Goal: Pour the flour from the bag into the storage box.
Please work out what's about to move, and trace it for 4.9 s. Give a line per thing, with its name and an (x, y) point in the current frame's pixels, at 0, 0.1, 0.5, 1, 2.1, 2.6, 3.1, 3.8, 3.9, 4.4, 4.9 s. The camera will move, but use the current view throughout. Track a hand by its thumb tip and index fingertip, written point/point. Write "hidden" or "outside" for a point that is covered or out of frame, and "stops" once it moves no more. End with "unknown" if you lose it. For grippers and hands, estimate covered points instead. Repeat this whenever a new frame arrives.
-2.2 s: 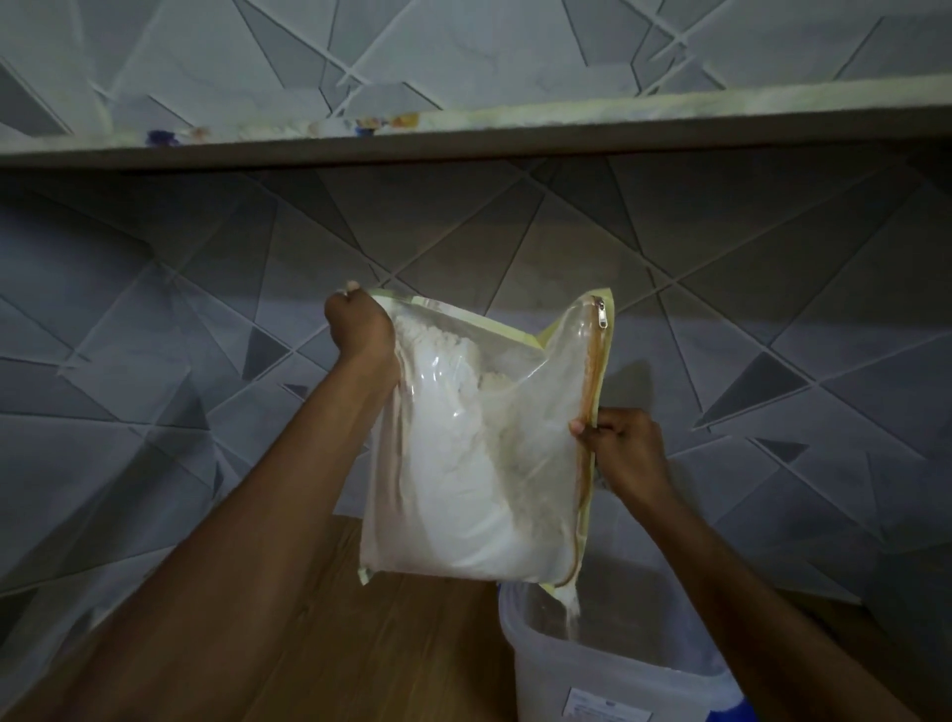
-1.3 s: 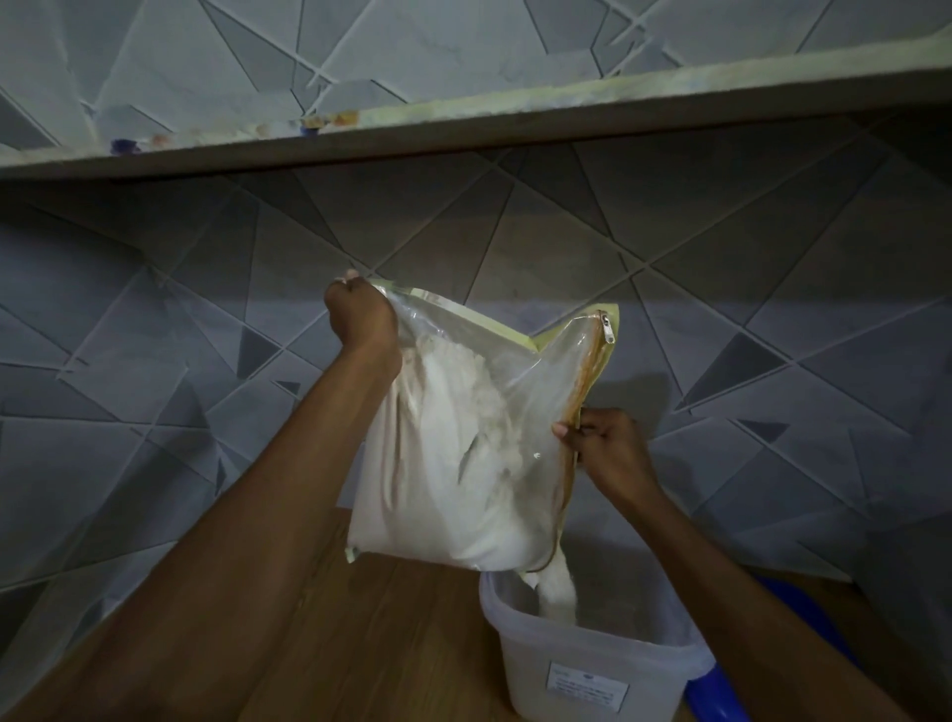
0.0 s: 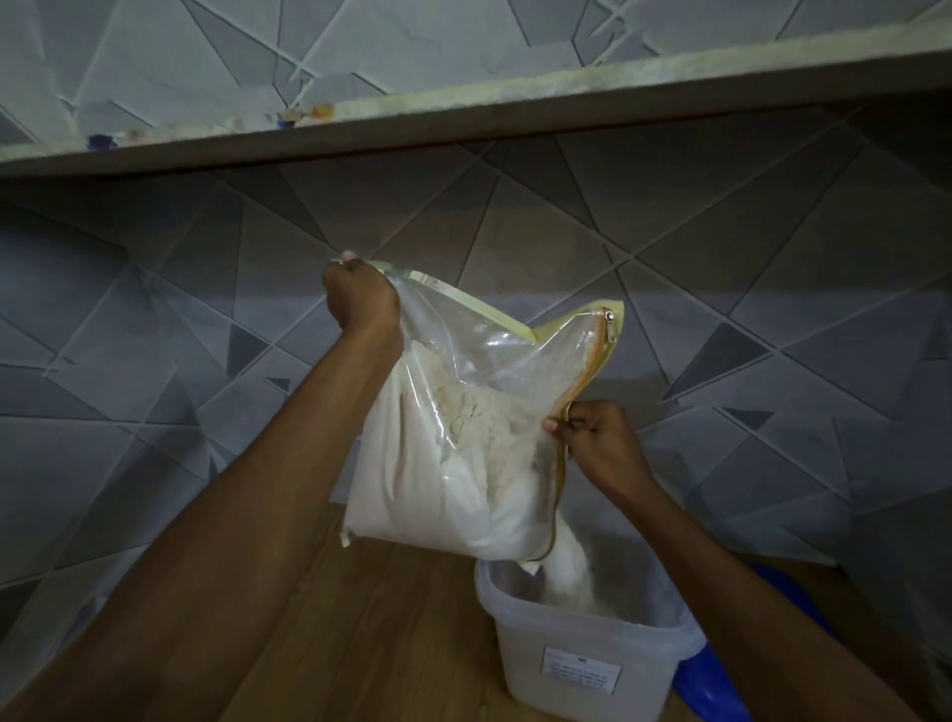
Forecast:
clear zippered flour bag with yellow trim: (473, 421) (473, 419) (478, 418) (484, 413) (492, 415) (492, 417) (499, 422) (511, 417) stops
left hand: (343, 258)/(350, 265) (343, 256)/(352, 263) (352, 250)/(358, 259) (356, 239)/(369, 247) (379, 228)/(386, 240) (385, 234)/(388, 242) (389, 229)/(397, 237) (411, 224)/(421, 235) stops
right hand: (547, 422)/(562, 442) (550, 419)/(559, 437) (554, 423)/(558, 433) (564, 419)/(585, 448) (567, 426)/(595, 457) (576, 432)/(601, 461) (576, 440)/(604, 466) (589, 441)/(602, 461) (588, 450)/(595, 465) (585, 460)/(583, 468) (592, 439)/(605, 462)

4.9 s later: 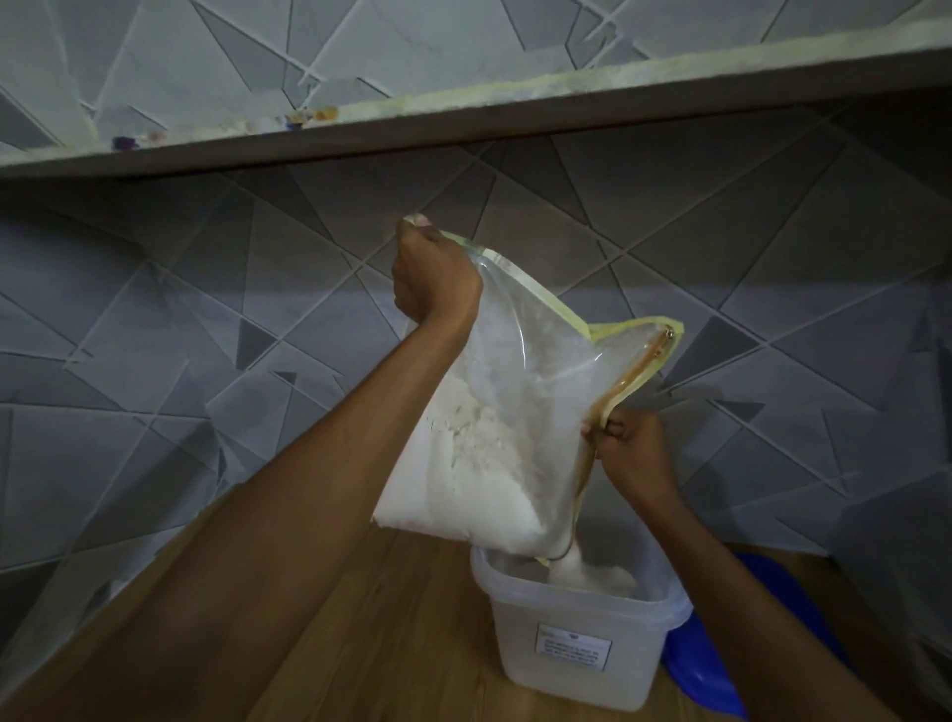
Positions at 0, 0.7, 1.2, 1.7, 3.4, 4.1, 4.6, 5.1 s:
clear zippered flour bag with yellow trim: (507, 400) (507, 404) (507, 408) (490, 405) (491, 406) (542, 404) (544, 398) (543, 391)
left hand: (415, 222)/(426, 229) (416, 225)/(427, 231) (420, 217)/(443, 239) (417, 213)/(420, 250) (364, 490)/(376, 492) (369, 446)/(379, 452) (371, 435)/(384, 442) (367, 428)/(370, 433)
right hand: (581, 424)/(595, 446) (597, 325)/(636, 283) (500, 270)/(518, 281) (491, 260)/(498, 271) (463, 243)/(468, 251) (534, 233)/(542, 245) (533, 232)/(535, 241) (548, 223)/(554, 230)

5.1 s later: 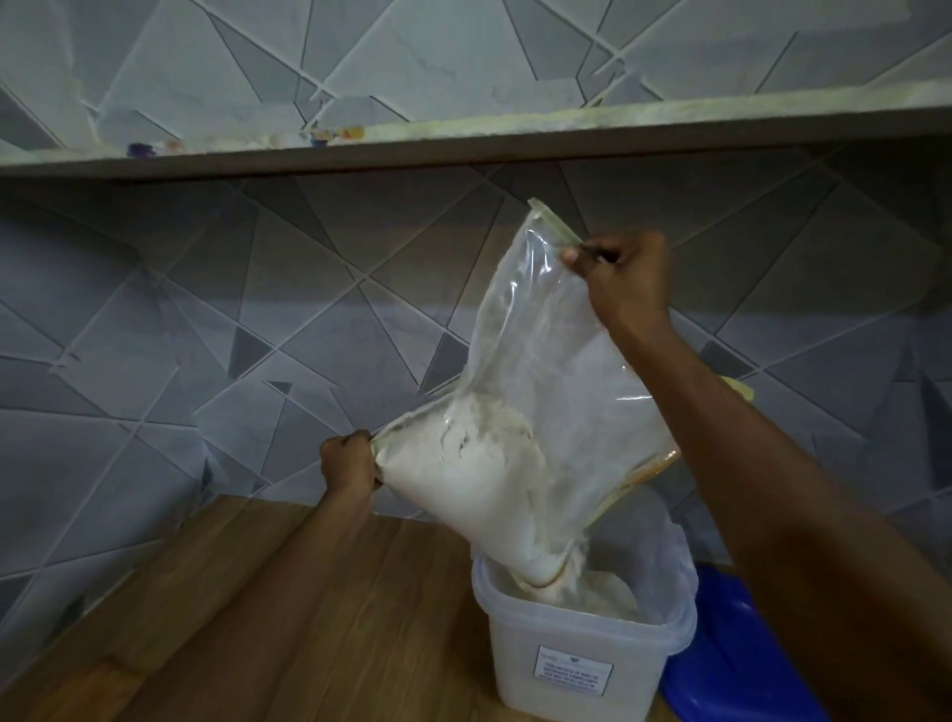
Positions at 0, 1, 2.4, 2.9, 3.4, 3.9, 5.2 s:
clear zippered flour bag with yellow trim: (550, 411) (556, 407) (572, 418) (571, 425) (573, 423) (580, 422) (604, 407)
left hand: (369, 443)/(372, 448) (381, 434)/(385, 433) (387, 418)/(391, 416) (396, 409)/(402, 409) (388, 413)/(396, 412) (395, 410)/(400, 409) (394, 401)/(408, 420)
right hand: (563, 248)/(568, 254) (580, 251)/(583, 250) (628, 252)/(624, 255) (624, 264)/(622, 269) (645, 269)/(642, 271) (649, 263)/(648, 258) (696, 264)/(692, 283)

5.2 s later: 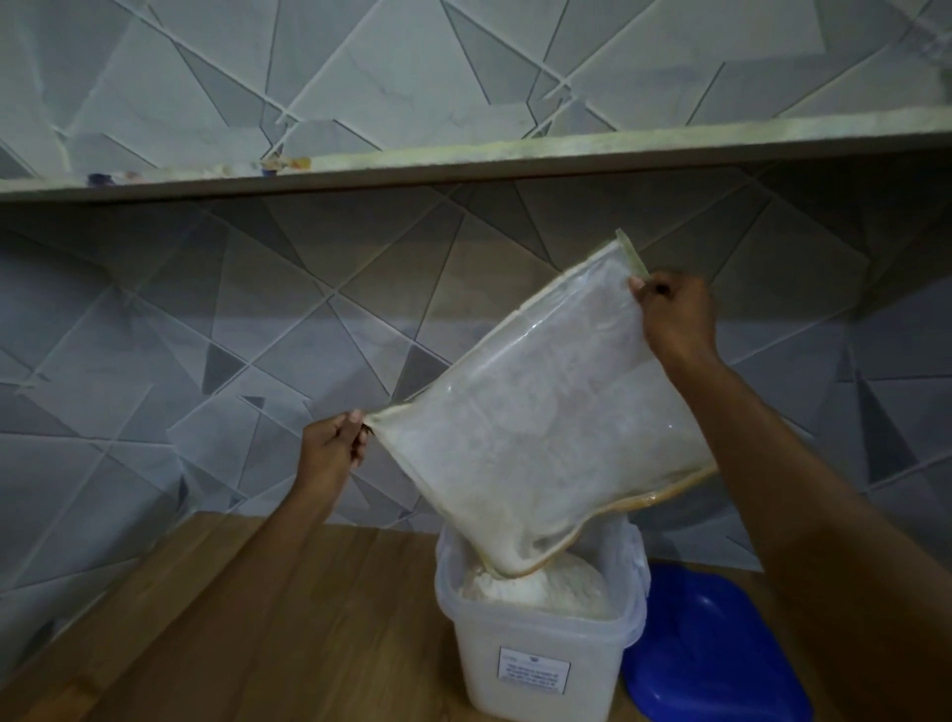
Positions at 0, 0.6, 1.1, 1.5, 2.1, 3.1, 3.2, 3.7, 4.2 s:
left hand: (356, 413)/(369, 431) (350, 407)/(363, 417) (346, 394)/(355, 403) (345, 386)/(355, 395) (358, 340)/(371, 357) (362, 347)/(372, 359) (356, 352)/(369, 364) (357, 349)/(373, 361) (354, 357)/(371, 373)
right hand: (632, 278)/(629, 296) (644, 288)/(649, 313) (655, 279)/(653, 302) (637, 274)/(649, 310) (656, 254)/(663, 288) (648, 262)/(662, 299) (659, 260)/(676, 299) (662, 260)/(668, 301) (653, 268)/(651, 303)

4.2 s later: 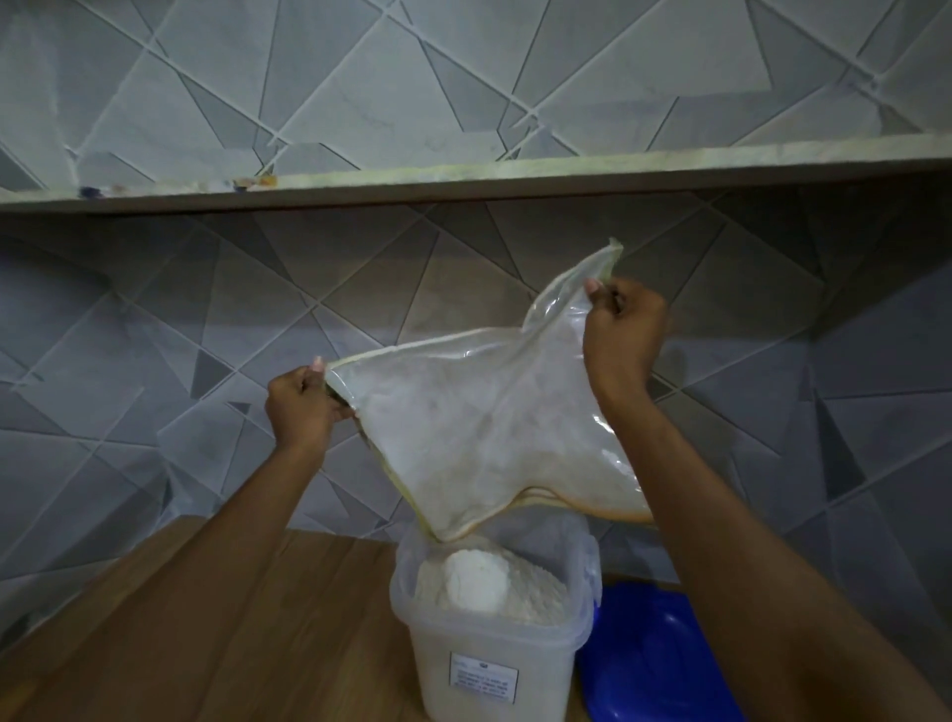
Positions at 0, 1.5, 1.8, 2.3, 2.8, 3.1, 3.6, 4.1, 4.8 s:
clear zippered flour bag with yellow trim: (506, 412) (494, 410) (491, 413) (476, 392) (438, 360) (461, 382) (463, 368) (469, 349) (458, 357)
left hand: (318, 361)/(335, 377) (317, 379)/(332, 390) (314, 378)/(330, 390) (301, 383)/(320, 396) (393, 342)/(364, 311) (413, 334)/(397, 318) (410, 307)/(402, 316) (400, 299)/(397, 311) (355, 311)/(354, 329)
right hand: (590, 282)/(588, 315) (569, 297)/(564, 308) (570, 297)/(565, 308) (558, 279)/(552, 282) (502, 244)/(497, 258) (503, 258)/(505, 275) (497, 246)/(505, 258) (588, 395)/(606, 360) (598, 346)/(615, 334)

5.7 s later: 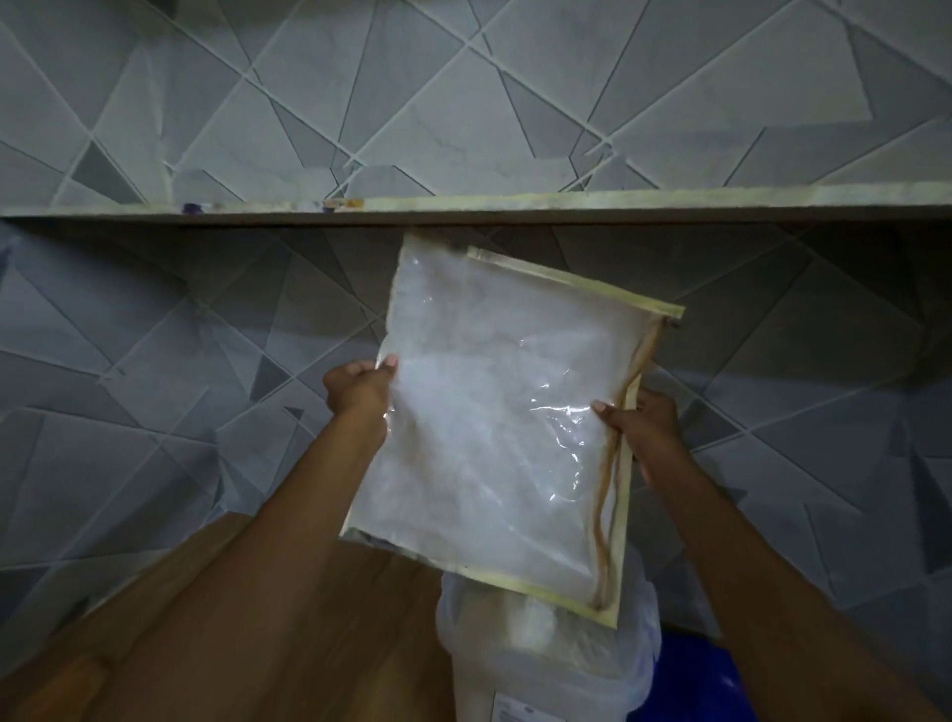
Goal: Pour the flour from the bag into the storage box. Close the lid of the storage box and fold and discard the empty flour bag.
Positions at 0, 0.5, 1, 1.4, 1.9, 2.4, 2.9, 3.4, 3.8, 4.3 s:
clear zippered flour bag with yellow trim: (503, 424) (444, 502) (310, 567) (282, 647) (266, 681) (266, 673) stops
left hand: (395, 356)/(382, 374) (332, 484)/(315, 489) (189, 607)/(190, 621) (196, 681)/(180, 710) (189, 717)/outside (221, 682)/(219, 667) (316, 613)/(316, 594) (535, 704)/(533, 677) outside outside
right hand: (594, 409)/(601, 402) (526, 446)/(544, 430) (366, 478)/(384, 458) (337, 546)/(350, 528) (323, 587)/(338, 565) (310, 634)/(323, 616) (381, 610)/(382, 593) (611, 688)/(611, 676) outside outside

